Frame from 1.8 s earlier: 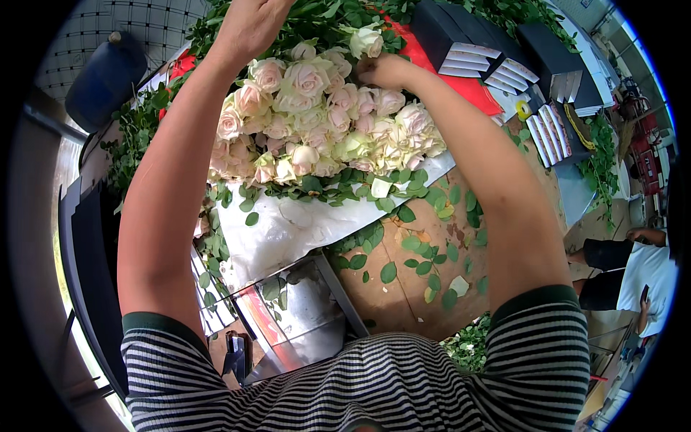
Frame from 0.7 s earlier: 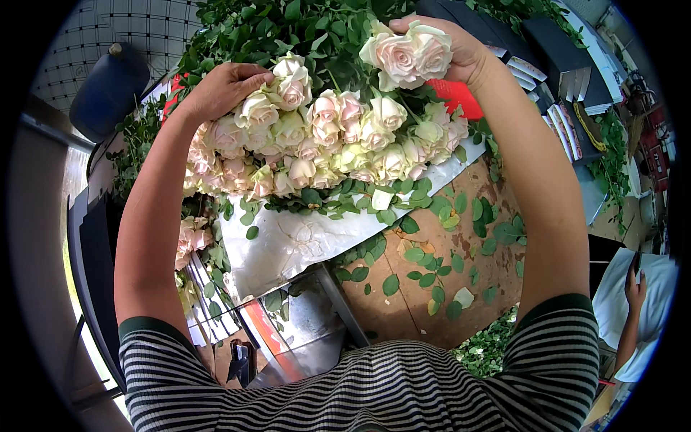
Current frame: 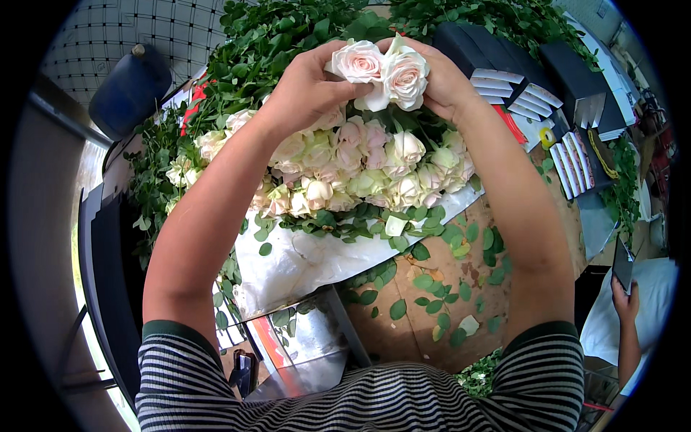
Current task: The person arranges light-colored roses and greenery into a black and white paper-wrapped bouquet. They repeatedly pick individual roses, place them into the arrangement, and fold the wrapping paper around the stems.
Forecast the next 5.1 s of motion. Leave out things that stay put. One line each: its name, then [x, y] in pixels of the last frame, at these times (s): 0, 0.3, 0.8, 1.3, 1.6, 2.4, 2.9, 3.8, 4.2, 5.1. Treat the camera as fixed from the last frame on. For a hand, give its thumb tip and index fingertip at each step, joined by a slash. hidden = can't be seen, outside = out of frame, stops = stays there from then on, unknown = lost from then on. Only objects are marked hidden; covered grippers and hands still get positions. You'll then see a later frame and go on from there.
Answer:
black corrugated paper sheet: [110, 281] [110, 281] [110, 281] [110, 281] [110, 281] [110, 281] [110, 281] [110, 281] [116, 377] [180, 306]
pair of open pale pink roses: [380, 71] [378, 72] [256, 13] hidden hidden hidden hidden hidden hidden hidden
large cream rose: hidden hidden hidden hidden hidden [386, 149] [339, 88] [294, 174] stops
left hand: [370, 85]/[368, 58] [365, 58]/[355, 34] [378, 108]/[377, 92] [376, 108]/[367, 82] [458, 85]/[430, 48] outside outside/[263, 5] [139, 370]/[117, 360] [197, 404]/[163, 376] unknown
right hand: [391, 45]/[373, 44] [367, 76]/[361, 56] outside [572, 200]/[578, 186] [564, 221]/[569, 209] [580, 243]/[586, 232] [584, 226]/[589, 215] [589, 222]/[594, 216] [429, 356]/[431, 347] [203, 325]/[173, 300]

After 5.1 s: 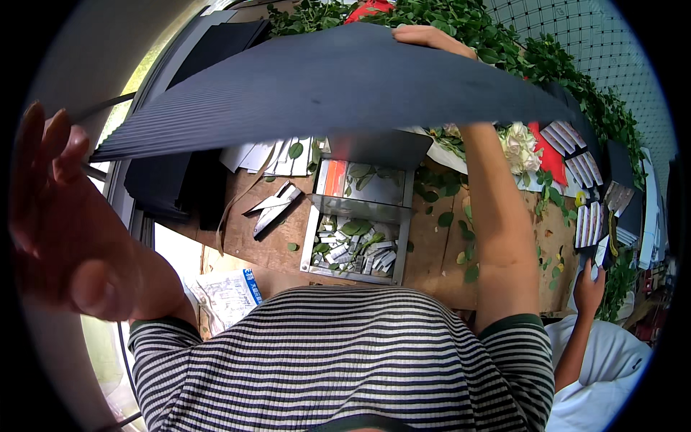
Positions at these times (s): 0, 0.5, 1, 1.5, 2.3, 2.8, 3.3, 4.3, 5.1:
black corrugated paper sheet: [335, 86] [398, 157] [409, 164] [404, 167] [374, 159] stops
long white cardboard strip: [136, 115] [136, 115] [136, 115] [139, 115] [147, 102] [82, 67] outside [411, 120] [375, 131]
left hand: [93, 204]/[57, 101] [339, 120]/[349, 112] [282, 158]/[276, 146] [124, 182]/[111, 192] [109, 179]/[107, 175] [65, 159]/[86, 135] [405, 68]/outside [359, 201]/[361, 191] [340, 230]/[337, 221]
right hand: [418, 78]/[415, 54] [527, 230]/[527, 207] [459, 214]/[456, 205] [461, 224]/[459, 217] [471, 220]/[465, 197] [526, 139]/[519, 119] outside [391, 198]/[390, 209] [366, 207]/[370, 177]

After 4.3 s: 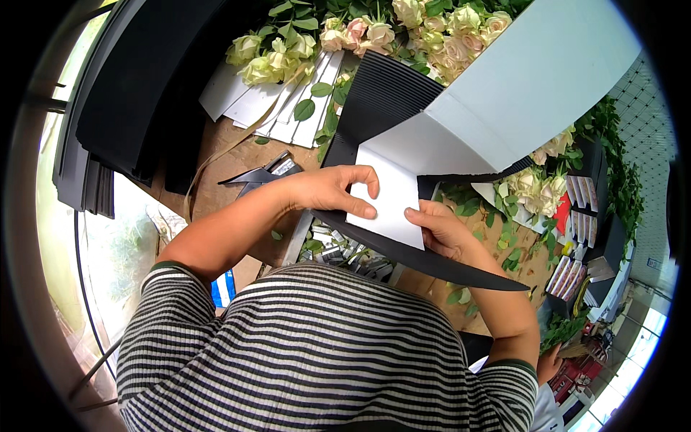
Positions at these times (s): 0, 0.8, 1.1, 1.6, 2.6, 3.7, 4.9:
long white cardboard strip: [464, 130] [415, 123] [419, 128] [387, 114] [405, 103] stops
left hand: [371, 212]/[374, 196] [334, 230]/[332, 215] [323, 228]/[325, 191] [360, 218]/[377, 168] [337, 225]/[367, 191] [329, 236]/[346, 217] [325, 231]/[338, 211]
right hand: [406, 209]/[397, 213] [371, 207]/[385, 172] [345, 232]/[347, 194] [369, 235]/[368, 218] unknown

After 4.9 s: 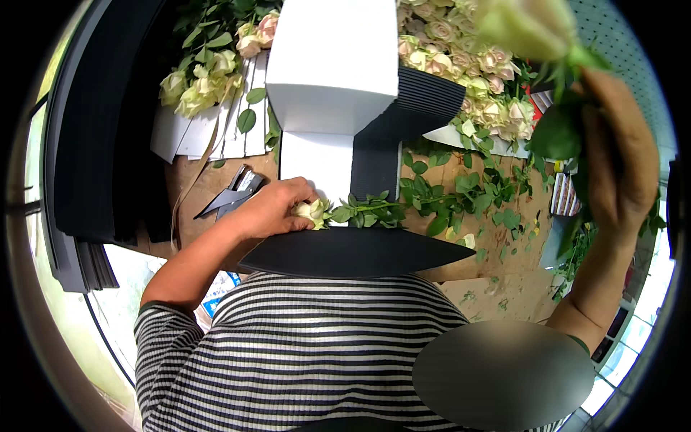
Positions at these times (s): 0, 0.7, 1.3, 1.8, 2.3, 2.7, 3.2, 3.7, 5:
cream long-stemmed rose: [526, 24] [311, 206] [309, 203] [302, 199] [305, 198] [311, 207] [306, 198] [309, 199] [310, 208]
cream long-stemmed rose: hidden hidden [529, 104] [664, 149] [508, 141] [323, 165] [318, 176] [316, 182] [319, 190]
cream long-stemmed rose: hidden hidden hidden [490, 135] [490, 135] [490, 135] [490, 135] [490, 135] [323, 160]
left hand: [307, 227]/[313, 204] [303, 199]/[305, 177] [309, 231]/[311, 194] [305, 231]/[305, 191] [304, 226]/[304, 190] [309, 227]/[321, 193] [312, 213]/[321, 152] [305, 229]/[318, 174] [315, 229]/[321, 176]
right hand: [497, 123]/[470, 89] [357, 199]/[335, 192] [516, 96]/[508, 76] [643, 95]/[644, 88] unknown

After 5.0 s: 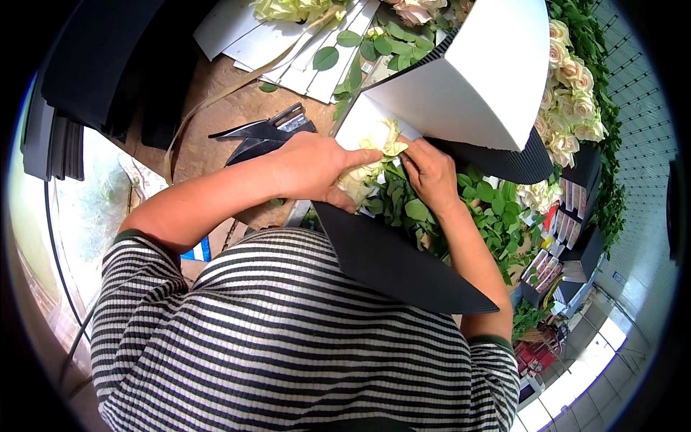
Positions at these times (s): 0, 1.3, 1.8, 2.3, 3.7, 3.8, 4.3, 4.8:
long white cardboard strip: [480, 92] [480, 92] [480, 92] [480, 92] [480, 92] [480, 92] [467, 176] [419, 269]
cream long-stemmed rose: [354, 184] hidden hidden [370, 175] [370, 175] [370, 175] hidden hidden
cream long-stemmed rose: [367, 168] hidden hidden [370, 153] hidden hidden hidden hidden
pale pink long-stemmed rose: hidden [653, 236] hidden hidden [406, 118] [402, 117] hidden hidden
left hand: [345, 206]/[373, 154] [336, 197]/[378, 138] [335, 195]/[379, 134] [341, 196]/[385, 133] [365, 200]/[381, 149] [365, 201]/[378, 149] [362, 183]/[370, 146] [345, 159]/[351, 145]
right hand: [406, 157]/[399, 139] [656, 216]/[659, 216] unknown

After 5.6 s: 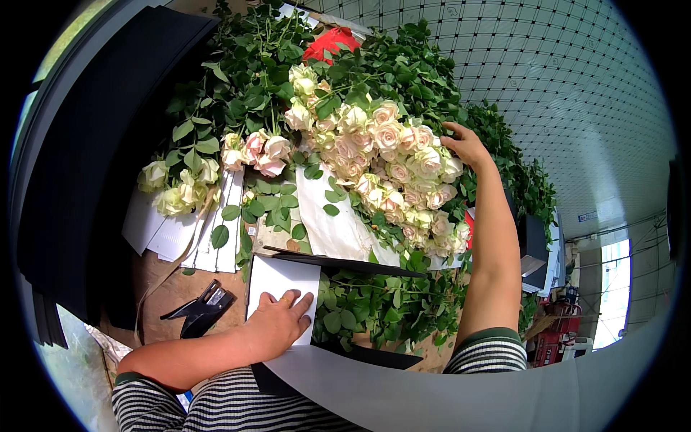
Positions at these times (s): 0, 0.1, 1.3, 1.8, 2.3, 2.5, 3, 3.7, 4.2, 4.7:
cream-pink long-stemmed rose: [450, 167] [457, 158] hidden [309, 331] hidden hidden hidden [298, 340] stops
cream-pink long-stemmed rose: [299, 117] [299, 117] [299, 117] [299, 117] [299, 117] [299, 117] [289, 112] [659, 196] [520, 273] [290, 318]
left hand: [289, 333]/[300, 320] [288, 332]/[298, 320] [294, 332]/[303, 323] [305, 302]/[303, 304] [292, 350]/[291, 343] [292, 351]/[289, 344] [292, 350]/[293, 336] [289, 349]/[290, 335] [288, 347]/[291, 334] [274, 346]/[282, 331]
right hand: [445, 138]/[448, 125] [445, 130]/[447, 112] [583, 222]/[594, 193] [333, 344]/[317, 333] [362, 119]/[348, 104] [328, 116]/[311, 103] [322, 95]/[306, 79] [654, 170]/[652, 168] [530, 274]/[525, 254] [312, 321]/[304, 313]

